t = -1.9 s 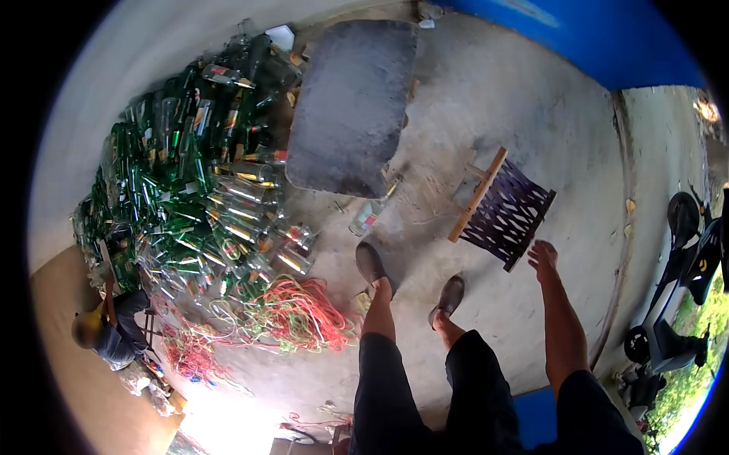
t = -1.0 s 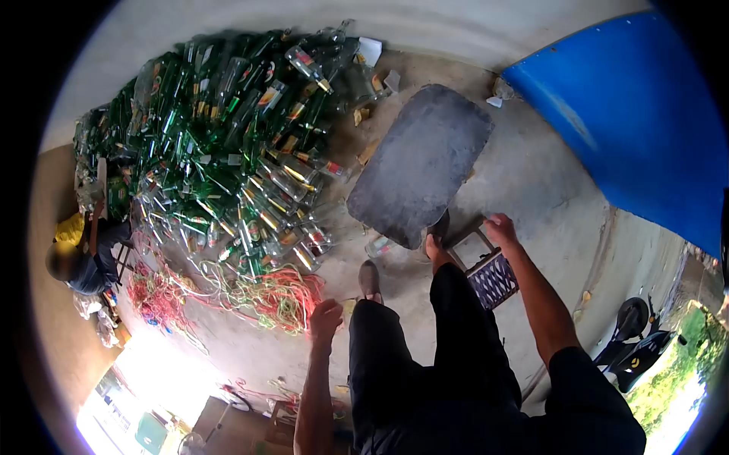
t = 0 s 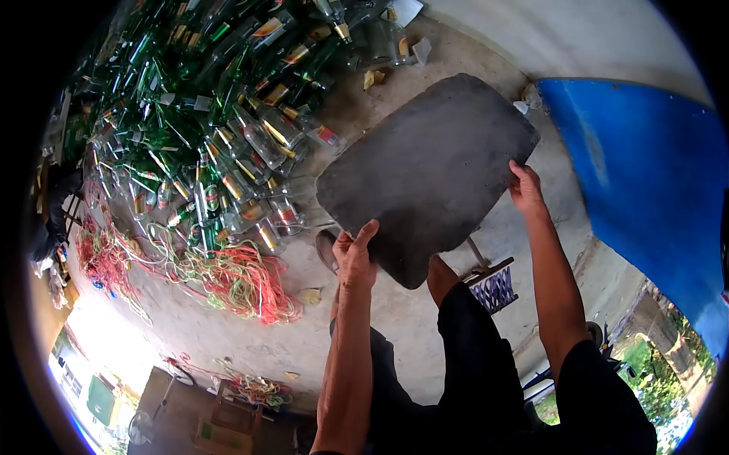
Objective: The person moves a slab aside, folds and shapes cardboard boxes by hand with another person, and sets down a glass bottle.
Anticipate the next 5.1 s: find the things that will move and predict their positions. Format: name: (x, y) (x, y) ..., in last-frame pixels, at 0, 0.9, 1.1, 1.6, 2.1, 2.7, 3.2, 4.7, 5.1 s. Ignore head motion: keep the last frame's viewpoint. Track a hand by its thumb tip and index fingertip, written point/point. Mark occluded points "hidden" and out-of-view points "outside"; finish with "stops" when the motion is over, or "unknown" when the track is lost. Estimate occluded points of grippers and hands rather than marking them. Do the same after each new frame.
dark gray flat slab: (427, 176) (270, 310) (282, 310) (286, 308) (296, 301) (378, 220) (423, 143) (411, 140) (411, 138)
blue and white Snow beer cardboard box: (400, 131) (430, 147) (432, 153) (414, 139) (420, 137) (410, 80) stops
left hand: (373, 227)/(362, 217) (240, 409)/(240, 396) (251, 410)/(245, 397) (257, 410)/(253, 398) (261, 409)/(254, 396) (292, 295)/(281, 276) (354, 156)/(345, 147) (347, 153)/(329, 154) (346, 276)/(335, 272)
right hand: (510, 161)/(509, 159) (448, 189)/(441, 185) (447, 181)/(437, 170) (417, 123)/(403, 97) (416, 145)/(420, 119) (498, 158)/(494, 168) (513, 128)/(516, 143) (496, 132)/(506, 134) (489, 229)/(494, 226)

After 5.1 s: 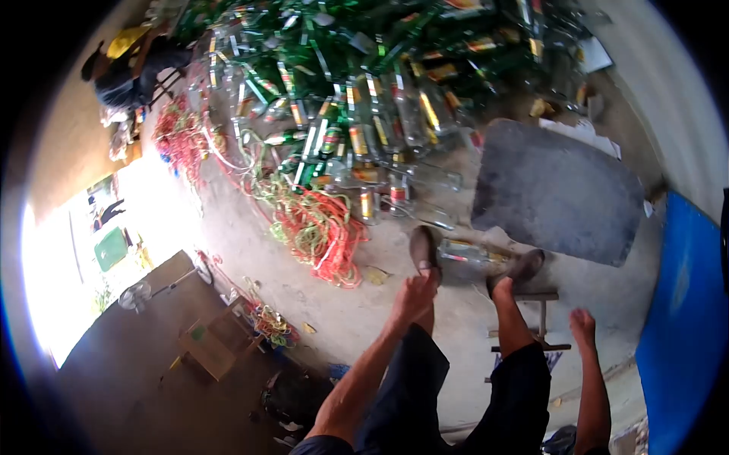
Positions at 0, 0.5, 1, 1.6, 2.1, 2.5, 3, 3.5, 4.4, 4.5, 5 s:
dark gray flat slab: (556, 191) (556, 191) (556, 191) (556, 191) (556, 204) (545, 261) (425, 307) (453, 240) (687, 195) (693, 194) (701, 180)
blue and white Snow beer cardboard box: (581, 134) (581, 134) (581, 134) (581, 134) (581, 134) (581, 134) (569, 206) (623, 259) (625, 333) (625, 334) (631, 333)
left hand: (434, 290)/(424, 280) (383, 341)/(381, 334) (370, 359)/(364, 349) (475, 206)/(449, 189) (514, 191)/(507, 191) (500, 300)/(491, 289) (339, 388)/(319, 360) (387, 324)/(379, 312) (702, 208)/(703, 201) (707, 204)/(708, 196) unknown
right hand: (572, 312)/(576, 311) (549, 320)/(551, 323) (548, 341)/(554, 333) (625, 231)/(640, 238) (628, 222)/(639, 231) (636, 214)/(648, 212) (597, 187)/(601, 162) (631, 305)/(639, 298) (615, 386)/(620, 379) (615, 387)/(619, 381) (620, 389)/(622, 390)

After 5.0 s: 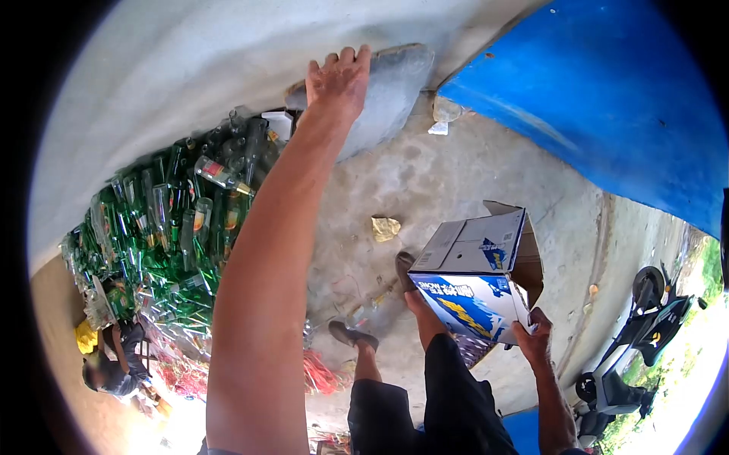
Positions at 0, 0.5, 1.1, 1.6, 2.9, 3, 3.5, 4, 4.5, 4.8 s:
blue and white Snow beer cardboard box: (478, 275) (466, 283) (331, 373) (304, 442) outside outside outside (336, 418) (316, 346) (325, 337)
green Heineken cardboard box: hidden hidden outside outside outside outside outside (285, 421) (283, 371) (283, 322)
left hand: (347, 82)/(361, 52) (370, 234)/(347, 208) (333, 422)/(337, 388) outside outside outside outside (361, 439)/(357, 435) (333, 375)/(327, 374) (339, 367)/(330, 370)
right hand: (516, 324)/(524, 321) (516, 329)/(522, 321) (391, 410)/(381, 409) outside outside outside outside outside (315, 389)/(286, 375) (312, 327)/(289, 316)

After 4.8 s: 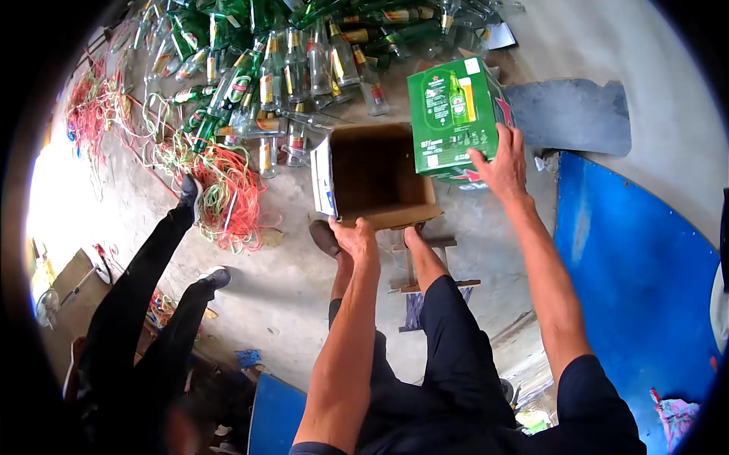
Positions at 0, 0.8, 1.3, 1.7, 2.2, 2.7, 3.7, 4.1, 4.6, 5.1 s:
blue and white Snow beer cardboard box: (374, 176) (340, 231) (333, 222) (335, 217) (341, 209) (370, 199) (362, 208) (341, 224) (342, 218) (346, 215)
green Heineken cardboard box: (461, 119) (425, 146) (424, 147) (422, 148) (422, 153) (433, 149) (445, 122) (439, 122) (456, 133) (476, 144)
left hand: (358, 218)/(330, 214) (324, 281)/(308, 274) (318, 271)/(291, 262) (310, 265)/(284, 251) (310, 254)/(288, 234) (341, 238)/(324, 214) (324, 237)/(321, 233) (316, 261)/(315, 259) (316, 255)/(315, 254) (317, 244)/(314, 241)
right hand: (471, 155)/(490, 126) (446, 139)/(453, 125) (453, 149)/(473, 138) (460, 148)/(482, 137) (460, 142)/(475, 137) (465, 141)/(476, 134) (406, 190)/(416, 181) (402, 126)/(412, 103) (456, 128)/(454, 110) (515, 138)/(516, 129)

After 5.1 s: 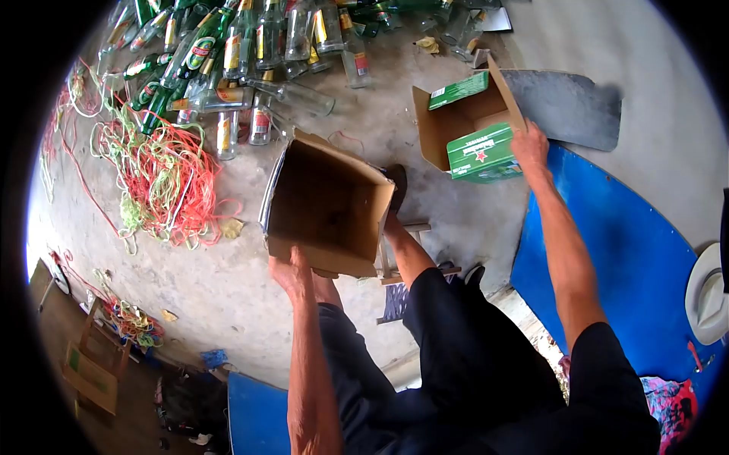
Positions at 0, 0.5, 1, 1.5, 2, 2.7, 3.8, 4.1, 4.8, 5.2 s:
blue and white Snow beer cardboard box: (327, 205) (314, 208) (299, 246) (295, 242) (259, 219) (299, 167) (265, 223) stops
green Heineken cardboard box: (473, 127) (500, 168) (385, 191) (385, 192) (367, 207) (306, 297) (304, 307) (312, 320) (310, 317) (303, 322)
left hand: (294, 241)/(288, 237) (289, 241)/(285, 238) (278, 240)/(276, 240) (280, 243)/(274, 232) (271, 245)/(269, 233) (266, 308)/(272, 292) (236, 264)/(230, 241) (239, 270)/(233, 246) (238, 270)/(231, 248) (238, 264)/(233, 247)
right hand: (520, 127)/(521, 118) (592, 203)/(593, 190) (487, 176)/(490, 145) (486, 169)/(485, 140) (453, 189)/(449, 149) (388, 307)/(378, 295) (407, 383)/(332, 325) (329, 243)/(338, 211) (301, 250)/(299, 227) (300, 253)/(298, 234)

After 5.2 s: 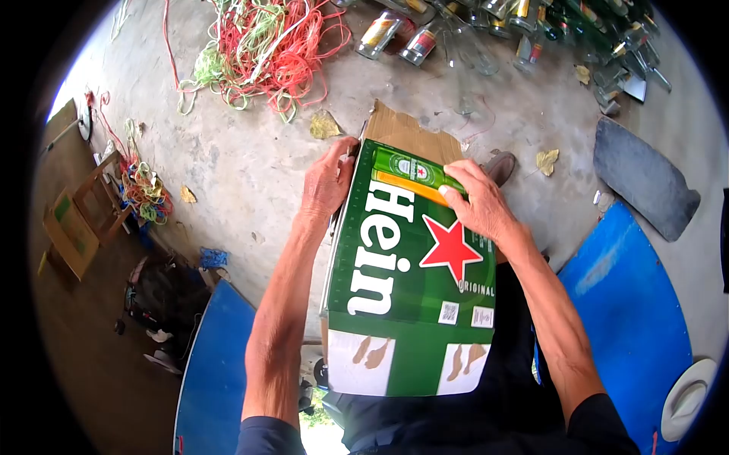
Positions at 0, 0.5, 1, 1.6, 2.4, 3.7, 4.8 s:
blue and white Snow beer cardboard box: (410, 134) (402, 139) (397, 151) (404, 156) (401, 128) (439, 148) (430, 153)
green Heineken cardboard box: (412, 264) (395, 268) (387, 282) (407, 282) (404, 280) (424, 276) (430, 278)
left hand: (346, 163)/(352, 142) (351, 157)/(355, 139) (379, 180)/(376, 155) (389, 195)/(395, 175) (382, 183)/(387, 141) (427, 162)/(430, 151) (464, 169)/(459, 165)
right hand: (448, 188)/(449, 168) (433, 189)/(431, 171) (412, 189)/(418, 170) (423, 171)/(443, 177) (439, 142)/(439, 132) (481, 203)/(484, 195) (484, 198)/(489, 193)

